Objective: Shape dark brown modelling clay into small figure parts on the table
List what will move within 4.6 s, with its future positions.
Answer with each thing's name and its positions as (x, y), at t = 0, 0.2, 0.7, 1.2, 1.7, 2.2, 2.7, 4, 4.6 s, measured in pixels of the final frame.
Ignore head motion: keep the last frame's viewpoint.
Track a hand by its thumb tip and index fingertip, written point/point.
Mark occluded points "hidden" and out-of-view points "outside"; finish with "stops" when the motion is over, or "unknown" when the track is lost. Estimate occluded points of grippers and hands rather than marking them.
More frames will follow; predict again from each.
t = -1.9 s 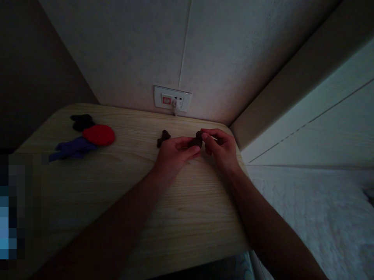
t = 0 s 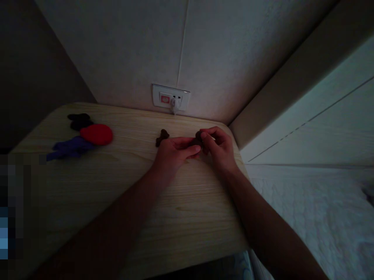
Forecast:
dark brown clay figure: (198, 138) (197, 138) (198, 138) (198, 138) (198, 138) (197, 138) (197, 138) (190, 125) (176, 104)
left hand: (205, 147)/(201, 141) (205, 147)/(201, 140) (205, 145)/(201, 140) (205, 146)/(201, 139) (205, 146)/(201, 140) (204, 146)/(201, 140) (204, 146)/(200, 139) (197, 135)/(190, 128) (183, 110)/(179, 107)
right hand: (202, 132)/(202, 136) (201, 133)/(203, 137) (202, 132)/(202, 134) (201, 132)/(201, 135) (201, 132)/(202, 136) (201, 133)/(202, 137) (201, 132)/(202, 136) (206, 130)/(200, 130) (194, 136)/(191, 134)

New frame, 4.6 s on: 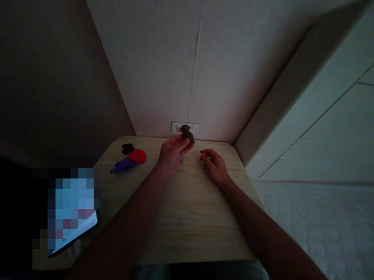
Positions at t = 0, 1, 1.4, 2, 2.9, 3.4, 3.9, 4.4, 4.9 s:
dark brown clay figure: (188, 135) (175, 145) (184, 152) (188, 162) hidden hidden hidden (188, 162) (188, 162)
dark brown clay lump: hidden (188, 160) (201, 156) (205, 153) (196, 160) (197, 160) (200, 160) (208, 157) (206, 153)
small dark brown clay piece: hidden hidden hidden hidden hidden hidden hidden (180, 152) (172, 156)
left hand: (192, 139)/(189, 136) (178, 148)/(174, 146) (187, 157)/(184, 155) (189, 161)/(183, 162) (195, 164)/(196, 159) (196, 164)/(196, 163) (197, 163)/(195, 162) (186, 154)/(184, 153) (174, 158)/(175, 152)
right hand: (201, 155)/(200, 153) (191, 165)/(189, 161) (202, 160)/(202, 157) (207, 156)/(206, 154) (196, 167)/(198, 160) (195, 165)/(196, 163) (196, 164)/(199, 163) (207, 157)/(209, 159) (205, 156)/(207, 152)

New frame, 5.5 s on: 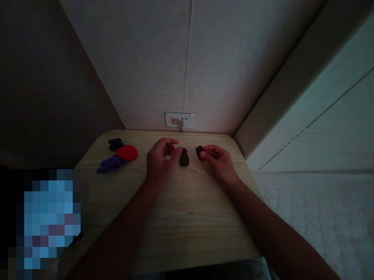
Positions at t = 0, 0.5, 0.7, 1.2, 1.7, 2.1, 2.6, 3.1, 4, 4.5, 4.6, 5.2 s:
dark brown clay lump: (199, 151) (194, 154) (193, 155) (196, 157) (191, 154) (195, 154) (197, 156) (198, 160) (194, 158) (196, 161) (198, 163) (197, 152)
left hand: (180, 149)/(178, 143) (198, 158)/(195, 150) (199, 158)/(195, 153) (199, 162)/(195, 156) (196, 160)/(191, 146) (198, 157)/(195, 152) (197, 158)/(195, 156) (203, 161)/(196, 160) (199, 153)/(194, 157) (196, 154)/(190, 161) (185, 148)/(179, 154) (181, 149)/(181, 153)
right hand: (200, 153)/(202, 151) (197, 160)/(197, 151) (194, 163)/(195, 154) (192, 166)/(198, 158) (196, 159)/(196, 150) (195, 163)/(201, 154) (194, 163)/(197, 159) (190, 170)/(199, 164) (196, 163)/(197, 164) (195, 166)/(198, 167) (198, 166)/(200, 167) (199, 152)/(196, 154)

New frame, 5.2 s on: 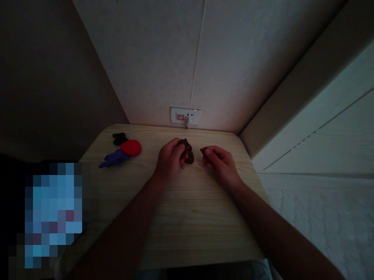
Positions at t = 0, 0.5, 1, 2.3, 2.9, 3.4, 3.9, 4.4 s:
dark brown clay lump: (203, 150) (211, 152) (211, 154) (200, 154) (201, 152) (207, 150) stops
flattened dark brown clay piece: (183, 145) (197, 152) (196, 177) hidden hidden hidden hidden hidden
left hand: (187, 146)/(187, 150) (197, 153)/(200, 151) (200, 163)/(200, 172) (203, 159)/(200, 158) (201, 154)/(204, 153) (203, 152)/(204, 151) (202, 155)/(204, 151) (200, 151)/(201, 153)
right hand: (206, 150)/(202, 152) (212, 148)/(204, 147) (212, 148)/(210, 151) (202, 156)/(203, 154) (202, 159)/(205, 152) (208, 151)/(203, 142) (203, 155)/(204, 145) (208, 153)/(208, 146)

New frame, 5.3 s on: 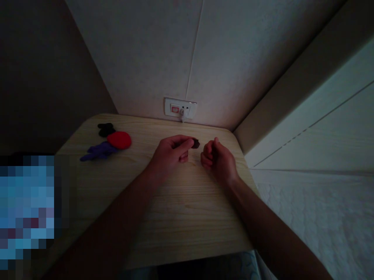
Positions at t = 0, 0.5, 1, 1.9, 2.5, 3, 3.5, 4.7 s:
dark brown clay lump: hidden hidden hidden (214, 156) (207, 156) (192, 160) (175, 164) (175, 164)
small dark brown clay bit: (195, 143) (183, 143) (172, 143) hidden hidden (167, 127) (169, 131) hidden
left hand: (199, 142)/(197, 143) (203, 148)/(194, 151) (172, 129)/(183, 135) (201, 149)/(202, 151) (198, 151)/(197, 154) (169, 125)/(171, 125) (178, 131)/(169, 129) (179, 127)/(179, 131)
right hand: (213, 136)/(210, 152) (196, 154)/(195, 147) (189, 164)/(190, 161) (199, 154)/(196, 145) (199, 153)/(196, 153) (185, 161)/(178, 157) (193, 151)/(194, 144) (207, 138)/(204, 148)

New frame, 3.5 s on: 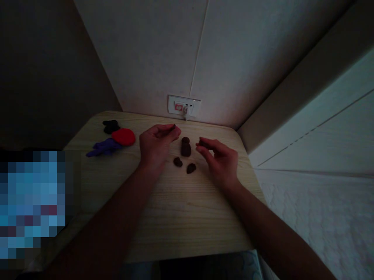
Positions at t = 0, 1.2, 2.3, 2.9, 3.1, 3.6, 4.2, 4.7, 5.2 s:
left hand: (181, 129)/(173, 127) (183, 124)/(182, 129) (178, 128)/(180, 134) (191, 133)/(190, 128) (189, 131)/(183, 129) (174, 130)/(175, 125) (172, 129)/(170, 125) (179, 140)/(178, 143) (191, 153)/(185, 152)
right hand: (197, 149)/(197, 142) (211, 136)/(207, 147) (211, 137)/(207, 145) (210, 142)/(206, 143) (202, 145)/(206, 142) (204, 142)/(201, 137) (202, 143)/(199, 143) (200, 146)/(202, 142) (202, 144)/(202, 138)

